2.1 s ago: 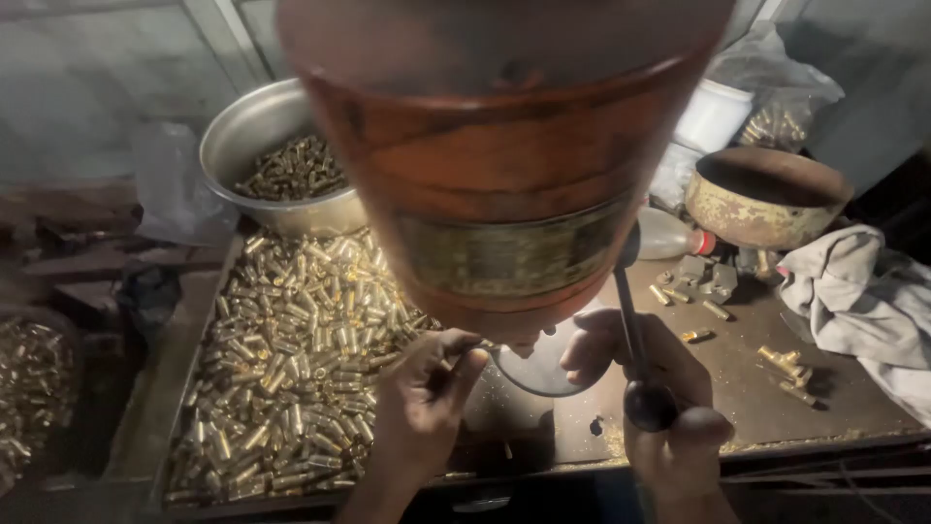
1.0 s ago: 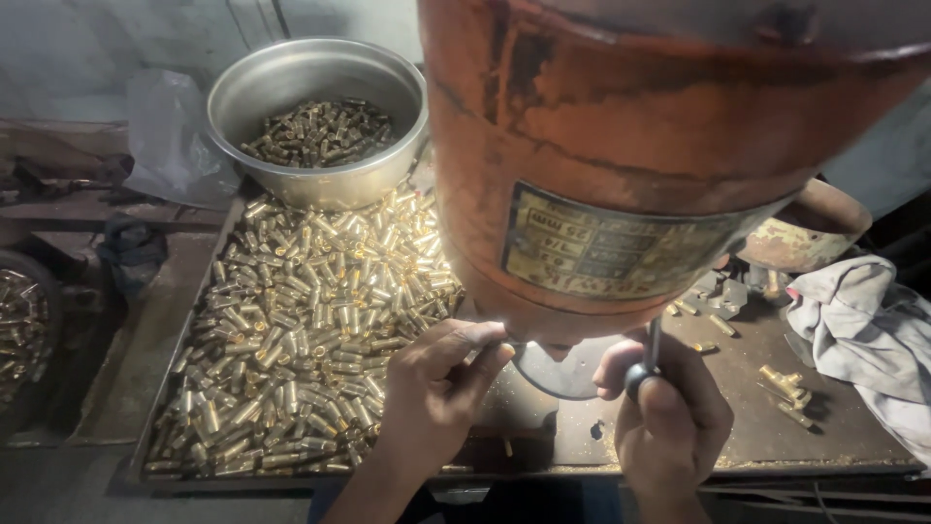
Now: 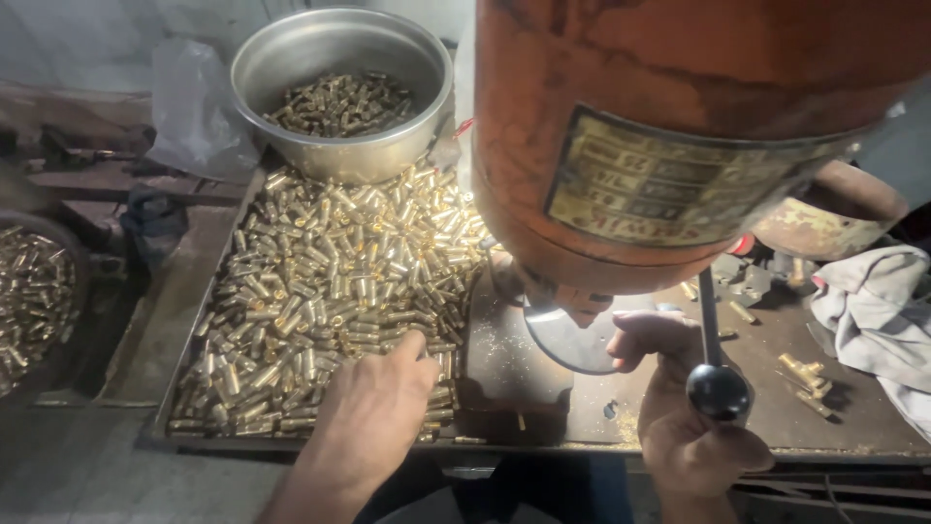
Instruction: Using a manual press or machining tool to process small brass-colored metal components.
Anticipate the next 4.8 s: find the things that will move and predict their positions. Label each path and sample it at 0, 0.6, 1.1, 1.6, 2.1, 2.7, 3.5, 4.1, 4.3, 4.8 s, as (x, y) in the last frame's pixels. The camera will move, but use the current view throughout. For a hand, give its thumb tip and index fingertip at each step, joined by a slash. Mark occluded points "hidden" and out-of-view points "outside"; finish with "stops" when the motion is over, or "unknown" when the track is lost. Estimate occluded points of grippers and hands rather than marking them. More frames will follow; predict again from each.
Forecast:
press lever with black ball knob: (717, 392) (709, 390) (701, 389) (661, 357) (707, 389) (707, 386) (700, 383) (663, 355) (659, 352) (701, 379)
small brass cylinder: hidden (478, 320) (521, 313) (525, 313) (492, 291) hidden hidden hidden hidden hidden
small brass cylinder: hidden hidden hidden hidden hidden hidden (519, 309) (524, 308) (524, 307) (423, 297)
left hand: (421, 374)/(415, 382) (475, 337)/(477, 309) (516, 324)/(515, 299) (519, 325)/(515, 303) (491, 313)/(492, 295) (408, 368)/(403, 359) (509, 319)/(509, 298) (521, 317)/(510, 297) (521, 316)/(510, 296) (417, 279)/(434, 289)
right hand: (773, 462)/(638, 330) (798, 446)/(632, 318) (786, 454)/(635, 305) (672, 356)/(650, 311) (768, 446)/(633, 320) (758, 440)/(635, 326) (793, 462)/(628, 314) (674, 357)/(644, 304) (667, 348)/(643, 301) (743, 411)/(637, 304)

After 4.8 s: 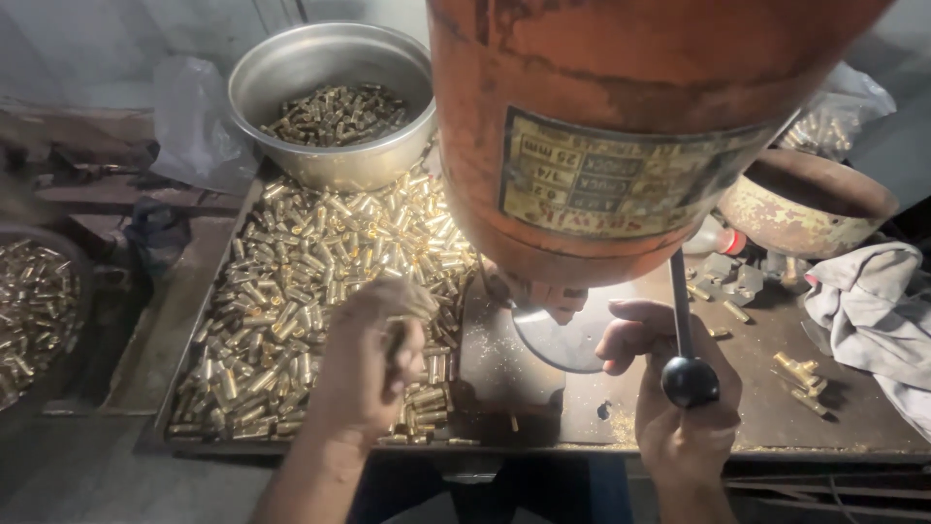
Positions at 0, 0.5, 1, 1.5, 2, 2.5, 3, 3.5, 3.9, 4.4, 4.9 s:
press lever with black ball knob: (688, 380) (687, 382) (687, 388) (658, 374) (640, 350) (683, 381) (684, 380) (684, 381) (695, 388) (681, 386) (645, 358)
small brass cylinder: hidden hidden hidden hidden hidden hidden hidden hidden (488, 331) (518, 320) (514, 319)
left hand: (412, 287)/(429, 296) (436, 411)/(429, 393) (493, 331)/(492, 307) (511, 324)/(501, 307) (512, 325)/(502, 306) (427, 344)/(437, 348) (438, 381)/(419, 374) (436, 384)/(422, 360) (481, 350)/(484, 338) (510, 328)/(501, 306) (510, 325)/(500, 304)
right hand: (724, 410)/(628, 308) (717, 411)/(626, 314) (750, 447)/(620, 311) (684, 388)/(621, 315) (645, 356)/(621, 309) (726, 424)/(629, 313) (722, 425)/(626, 313) (730, 424)/(626, 312) (768, 459)/(623, 307) (732, 415)/(621, 310) (647, 357)/(624, 307)

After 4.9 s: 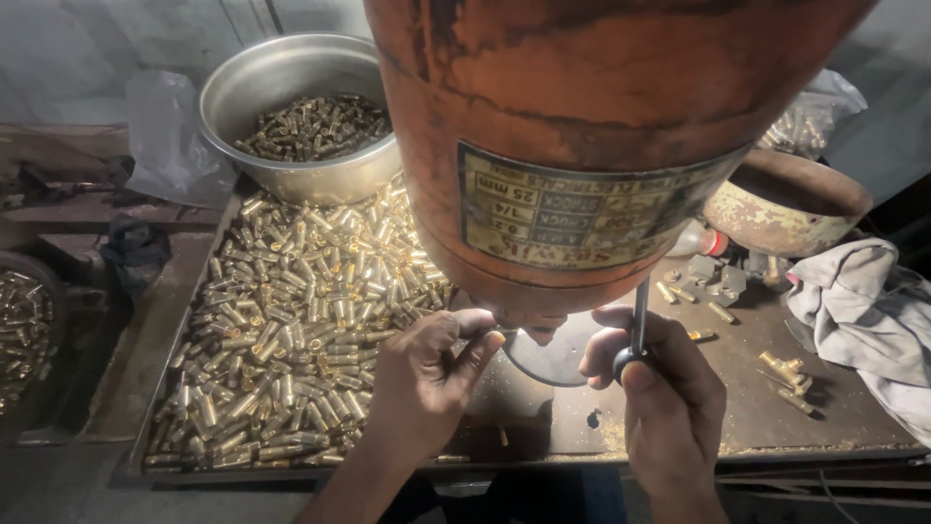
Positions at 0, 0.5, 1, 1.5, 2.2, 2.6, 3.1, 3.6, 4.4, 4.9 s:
press lever with black ball knob: (634, 365) (673, 393) (670, 392) (667, 390) (674, 393) (649, 379) (650, 373) (679, 389) stops
small brass cylinder: (502, 330) (448, 315) hidden hidden hidden hidden hidden hidden hidden hidden
left hand: (498, 336)/(487, 316) (438, 337)/(441, 322) (415, 407)/(408, 399) (401, 390)/(406, 389) (485, 340)/(484, 320) (502, 333)/(494, 315) (504, 329)/(499, 321) (404, 335)/(413, 336) (405, 362)/(407, 357) (483, 337)/(485, 321)
right hand: (636, 365)/(612, 314) (714, 432)/(616, 318) (708, 428)/(610, 322) (716, 436)/(611, 323) (720, 429)/(612, 318) (664, 396)/(616, 323) (628, 360)/(610, 324) (694, 392)/(623, 323) (730, 434)/(628, 329) (729, 425)/(623, 327)

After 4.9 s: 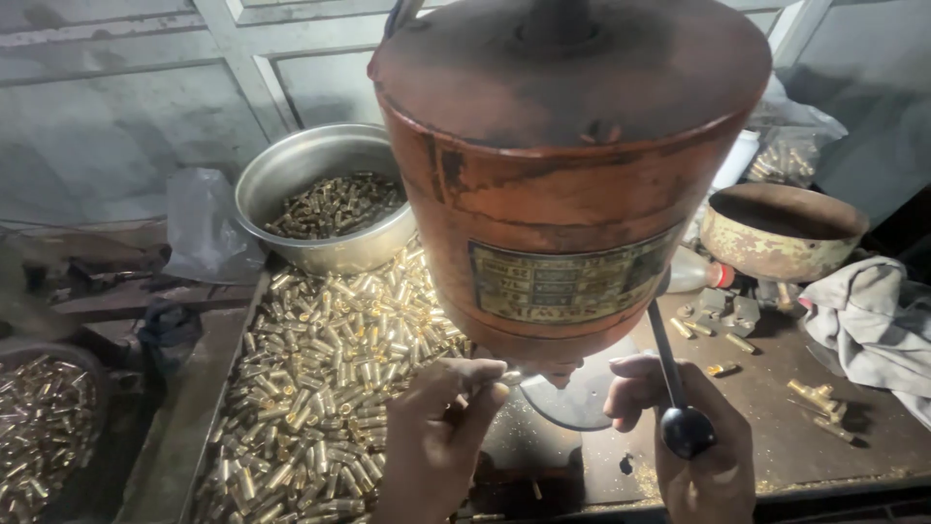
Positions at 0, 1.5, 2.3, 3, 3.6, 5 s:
press lever with black ball knob: (687, 431) (684, 422) (686, 427) (683, 425) (652, 407) (691, 420)
small brass cylinder: (509, 378) (410, 354) hidden hidden hidden hidden
left hand: (496, 389)/(496, 373) (403, 361)/(408, 359) (429, 392)/(436, 384) (504, 381)/(503, 360) (516, 383)/(506, 364) (288, 169)/(287, 163)
right hand: (728, 458)/(627, 367) (710, 441)/(625, 362) (727, 462)/(626, 358) (723, 459)/(624, 358) (662, 420)/(627, 363) (721, 446)/(633, 361)

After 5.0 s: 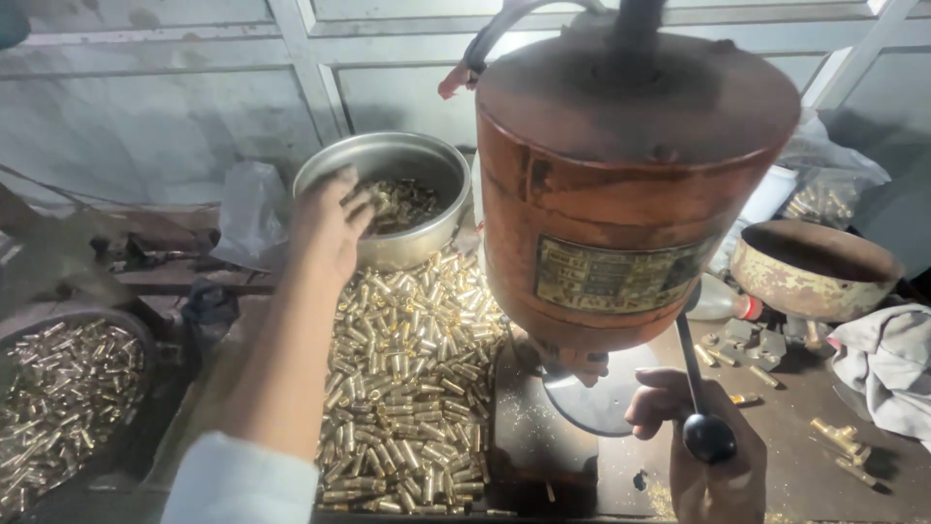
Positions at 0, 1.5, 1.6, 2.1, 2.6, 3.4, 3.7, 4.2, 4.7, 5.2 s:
press lever with black ball knob: (708, 437) (716, 449) (717, 451) (708, 460) (707, 455) (668, 408) (677, 415) (721, 456) (713, 461) (714, 461)
left hand: (350, 174)/(349, 169) (442, 409)/(438, 388) (456, 391)/(458, 366) (475, 384)/(466, 374) (511, 386)/(511, 366) (533, 391)/(527, 376) (534, 394)/(526, 376) (439, 388)/(440, 379) (450, 395)/(444, 392) (529, 390)/(528, 372)
right hand: (737, 460)/(655, 379) (756, 446)/(662, 373) (756, 447)/(654, 387) (742, 460)/(658, 429) (767, 454)/(653, 416) (652, 418)/(638, 364) (647, 418)/(640, 365) (787, 463)/(666, 362) (775, 465)/(664, 369) (808, 494)/(650, 368)

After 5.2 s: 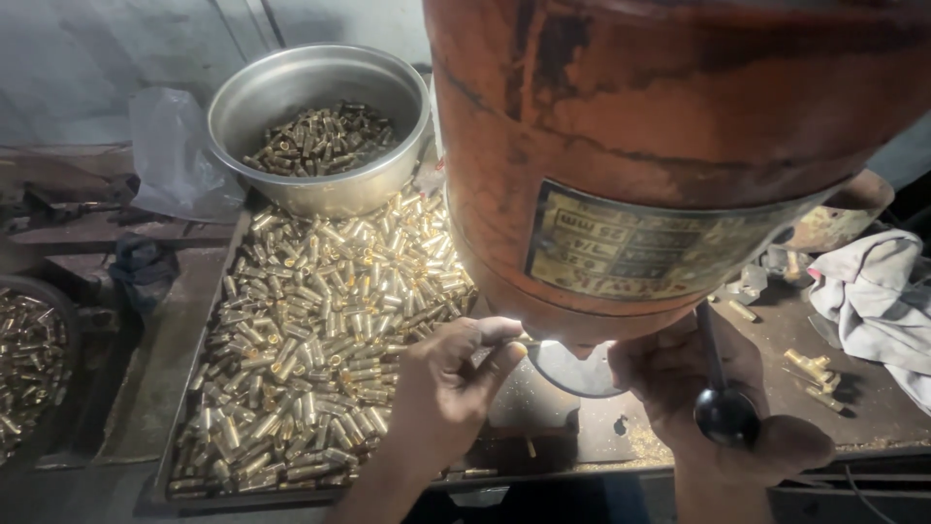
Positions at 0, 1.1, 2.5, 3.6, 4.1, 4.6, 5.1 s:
press lever with black ball knob: (724, 415) (718, 410) (724, 417) (677, 373) (715, 408) stops
small brass cylinder: hidden hidden (469, 354) (529, 341) (481, 322) hidden hidden
left hand: (519, 350)/(517, 329) (501, 344)/(502, 323) (476, 366)/(466, 350) (524, 351)/(517, 331) (449, 325)/(464, 325) (392, 387)/(385, 357) (361, 368)/(372, 354)
right hand: (837, 451)/(650, 314) (806, 426)/(644, 325) (799, 424)/(646, 329) (684, 383)/(648, 314) (770, 408)/(658, 302) (780, 415)/(668, 298) (780, 411)/(676, 302)

